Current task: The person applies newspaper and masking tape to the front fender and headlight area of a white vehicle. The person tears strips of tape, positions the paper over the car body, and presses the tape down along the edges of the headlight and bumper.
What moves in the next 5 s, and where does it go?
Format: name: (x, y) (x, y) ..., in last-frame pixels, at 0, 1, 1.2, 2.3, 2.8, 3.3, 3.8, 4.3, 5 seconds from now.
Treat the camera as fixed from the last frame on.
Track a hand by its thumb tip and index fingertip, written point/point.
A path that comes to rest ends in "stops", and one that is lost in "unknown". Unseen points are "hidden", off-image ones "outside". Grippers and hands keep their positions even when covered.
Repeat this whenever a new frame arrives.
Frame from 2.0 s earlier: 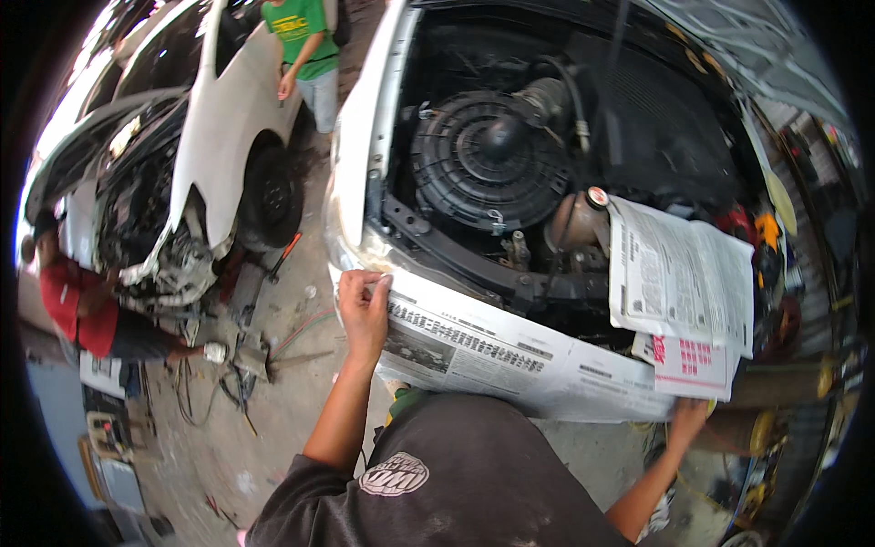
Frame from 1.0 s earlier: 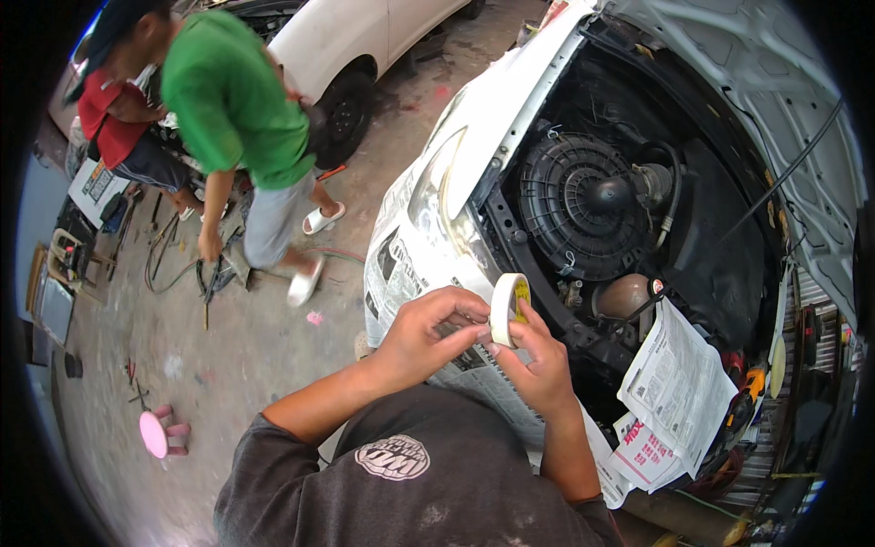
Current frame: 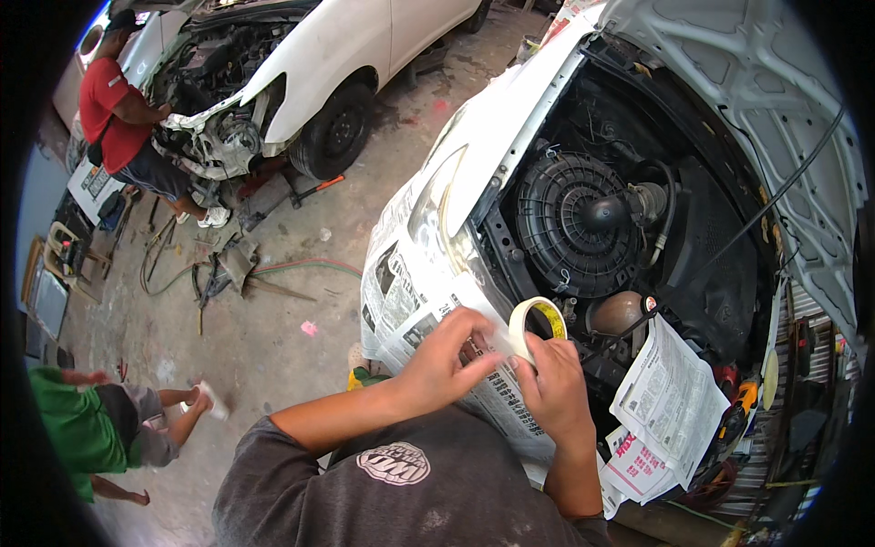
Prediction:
roll of masking tape: (537, 328) (519, 261) (521, 256) (536, 336) (541, 365) (533, 385) (491, 360) (483, 382) (473, 379)
long strip of masking tape: hidden hidden hidden hidden hidden hidden hidden (453, 347) (430, 328)
short piece of masking tape: (500, 342) (442, 290) (455, 286) hidden hidden hidden hidden hidden hidden
left hand: (501, 362)/(496, 346) (422, 292)/(416, 287) (437, 292)/(426, 284) (507, 350)/(514, 328) (502, 379)/(507, 368) (501, 393)/(501, 382) (465, 362)/(462, 354) (388, 348)/(392, 347) (403, 323)/(406, 322)
right hand: (518, 365)/(522, 342) (466, 298)/(484, 288) (479, 287)/(490, 283) (524, 367)/(533, 344) (511, 395)/(524, 374) (512, 410)/(517, 392) (486, 398)/(489, 362) (484, 397)/(493, 369) (459, 333)/(473, 339)

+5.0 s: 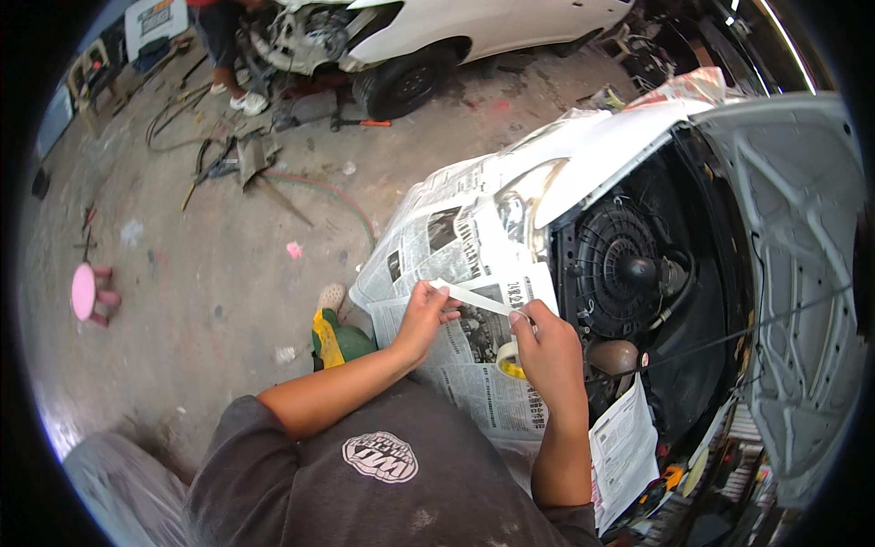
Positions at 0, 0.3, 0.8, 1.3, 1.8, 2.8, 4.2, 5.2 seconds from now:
roll of masking tape: (511, 361) (500, 330) (497, 323) (497, 325) (492, 451) (410, 457) (386, 513) (420, 541)
long strip of masking tape: (477, 299) (456, 289) (456, 286) (455, 286) hidden hidden hidden hidden
short piece of masking tape: hidden hidden hidden hidden hidden hidden (366, 494) (445, 528)
left hand: (443, 284)/(443, 284) (430, 290)/(429, 293) (437, 289)/(429, 297) (433, 290)/(417, 297) (499, 320)/(485, 273) (401, 445)/(404, 440) (369, 502)/(374, 498) (558, 458)/(596, 438)
right hand: (518, 314)/(523, 324) (483, 284)/(496, 288) (483, 276)/(494, 279) (496, 279)/(497, 280) (495, 412)/(505, 420) (394, 465)/(397, 456) (362, 518)/(369, 510) (443, 534)/(443, 526)

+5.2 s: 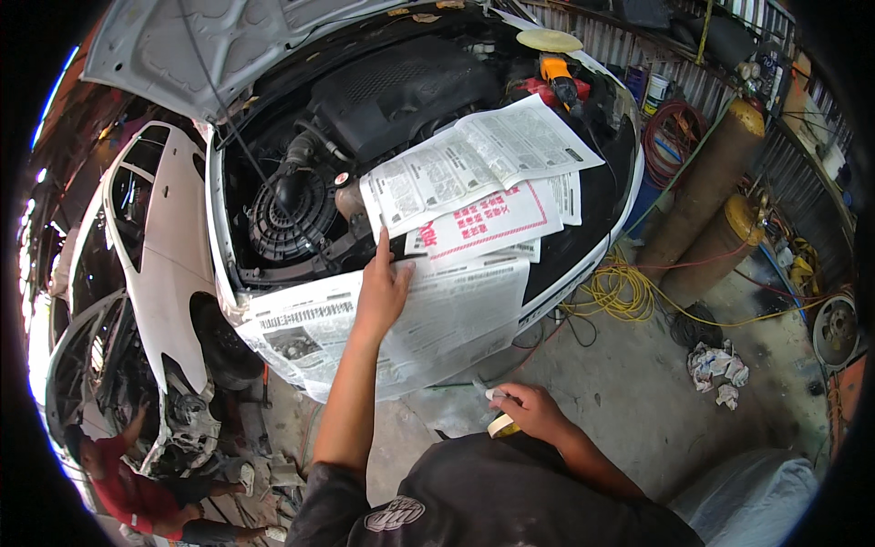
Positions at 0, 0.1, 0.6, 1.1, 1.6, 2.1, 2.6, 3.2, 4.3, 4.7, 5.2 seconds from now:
roll of masking tape: (503, 425) (519, 408) (502, 335) (529, 340) (551, 344) hidden hidden (539, 348) (391, 445) (405, 442) (421, 433)
creased black-and-white newspaper sheet: (476, 161) (476, 160) (492, 148) (481, 151) stops
newspaper sheet with red characters: (485, 222) (487, 222) (500, 179) (500, 204) stops
short piece of masking tape: (492, 395) (508, 376) (491, 310) (514, 279) (542, 312) (515, 331) (518, 323) hidden hidden hidden hidden
left hand: (411, 272)/(386, 235) (420, 249)/(394, 216) (422, 178)/(419, 168) (405, 235)/(387, 224) (487, 290)/(499, 257) (485, 286)/(493, 248) (490, 286)/(494, 247) (501, 293)/(500, 258) (387, 459)/(383, 450) (395, 457)/(391, 452) (410, 452)/(411, 447)
right hand: (497, 400)/(495, 395) (515, 382)/(509, 376) (505, 316)/(492, 307) (514, 263)/(509, 256) (545, 322)/(543, 320) (513, 331)/(517, 335) (521, 317)/(534, 318) (528, 331)/(537, 332) (407, 465)/(391, 443) (421, 455)/(408, 433) (437, 448)/(422, 429)

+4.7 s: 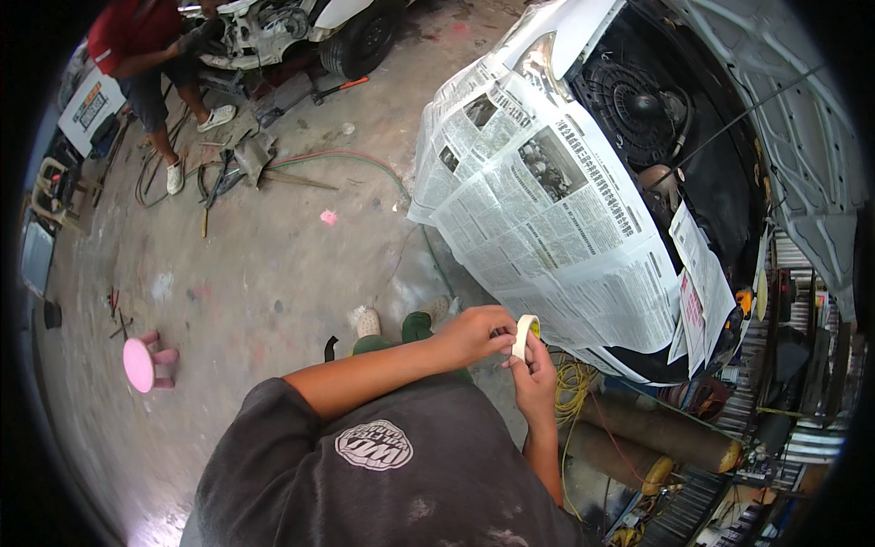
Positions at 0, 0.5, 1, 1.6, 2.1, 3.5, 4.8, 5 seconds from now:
roll of masking tape: (525, 338) (539, 346) (541, 297) (557, 292) (548, 290) (528, 340) (699, 354) (709, 353)
creased black-and-white newspaper sheet: (703, 267) (703, 267) (703, 267) (703, 267) (703, 267) (703, 267) (719, 291) (730, 276)
newspaper sheet with red characters: (692, 317) (692, 317) (692, 317) (692, 317) (692, 317) (692, 317) (709, 299) (720, 299)
left hand: (510, 340)/(510, 332) (517, 347)/(516, 343) (513, 279)/(510, 274) (451, 199)/(445, 200) (433, 202)/(435, 205) (678, 493)/(685, 484) (723, 230)/(720, 226) (747, 243)/(745, 238)
right hand: (513, 357)/(520, 329) (525, 365)/(531, 341) (537, 313)/(539, 300) (557, 309)/(551, 291) (553, 300)/(542, 282) (497, 347)/(494, 332) (680, 349)/(686, 345) (689, 345)/(694, 345)

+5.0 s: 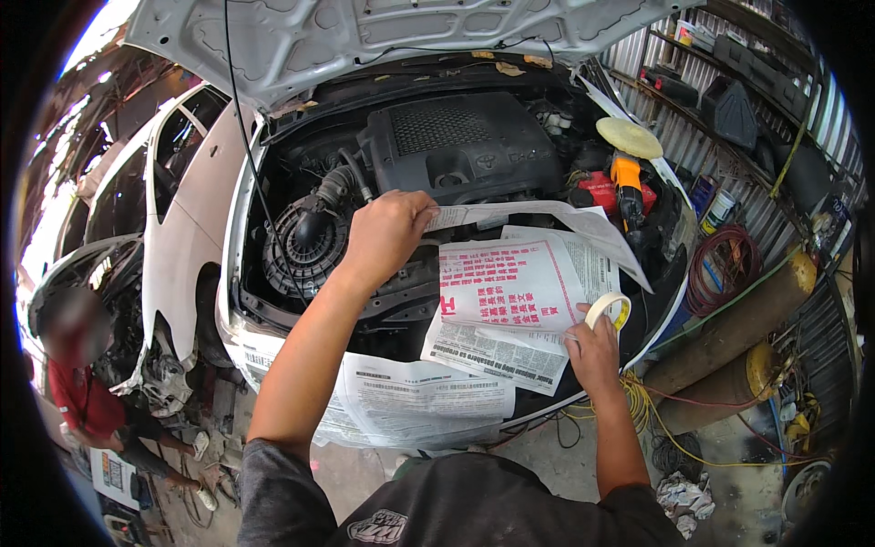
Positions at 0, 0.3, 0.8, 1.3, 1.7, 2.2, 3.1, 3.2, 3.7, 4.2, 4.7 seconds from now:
roll of masking tape: (608, 312) (597, 310) (624, 210) (679, 152) (771, 128) (616, 309) (710, 203) (740, 194) (769, 182) (612, 273) (627, 360)
creased black-and-white newspaper sheet: (533, 215) (541, 219) (513, 235) (511, 227) (590, 147) (564, 222) (600, 194) (624, 185) (663, 149) (564, 218) (601, 258)
newspaper sheet with red characters: (509, 284) (511, 294) (519, 308) (519, 308) (519, 308) (510, 315) (565, 98) (580, 75) (613, 75) (522, 260) (525, 273)
small newspaper page with crossword: (495, 351) (495, 351) (495, 351) (495, 351) (495, 351) (495, 351) (495, 351) (521, 298) (507, 220) (188, 230) outside
left hand: (430, 213)/(426, 210) (436, 217)/(433, 211) (434, 225)/(431, 214) (412, 197)/(419, 199) (427, 214)/(428, 218) (455, 370)/(471, 340) (483, 335)/(504, 311) (452, 322)/(477, 298) (406, 203)/(412, 186) (87, 361)/(61, 338) outside
right hand: (570, 341)/(574, 334) (560, 346)/(569, 329) (588, 237)/(591, 226) (638, 175)/(644, 174) (732, 127)/(733, 121) (587, 341)/(593, 311) (683, 207)/(681, 205) (712, 194)/(713, 191) (732, 172)/(732, 159) (586, 295)/(586, 284) (598, 390)/(581, 370)

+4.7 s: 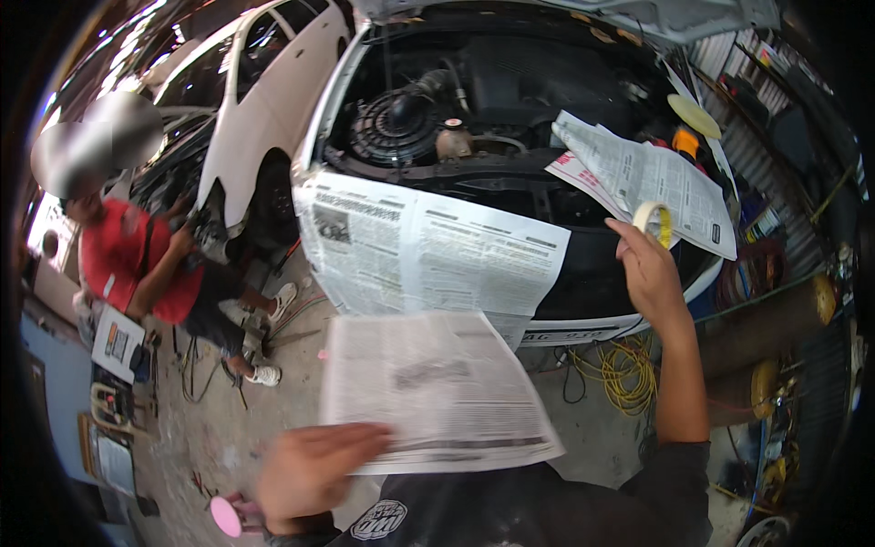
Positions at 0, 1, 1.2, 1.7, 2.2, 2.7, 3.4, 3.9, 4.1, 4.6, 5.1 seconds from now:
roll of masking tape: (652, 226) (389, 445) (393, 445) (391, 442) (395, 443) (397, 422) (567, 205) (579, 164) (550, 177) (533, 190) (577, 175)
small newspaper page with crossword: (431, 390) outside stops
short piece of masking tape: hidden hidden hidden hidden hidden hidden (423, 224) (548, 189) (523, 207) (511, 226) (516, 224)
left hand: (357, 461)/(379, 443) (368, 463)/(360, 449) (375, 462)/(368, 450) (371, 462)/(364, 455) (373, 460)/(370, 457) (372, 437)/(371, 435) (420, 237)/(435, 227) (499, 222)/(506, 194) (497, 234)/(498, 225) (503, 230)/(504, 220) (500, 233)/(511, 227)
right hand: (626, 248)/(613, 229) (392, 475)/(390, 459) (399, 475)/(394, 462) (399, 473)/(392, 460) (403, 472)/(396, 465) (407, 452)/(398, 442) (561, 220)/(573, 184) (553, 186)/(557, 184) (532, 204)/(535, 201) (520, 229)/(525, 221) (547, 207)/(551, 180)

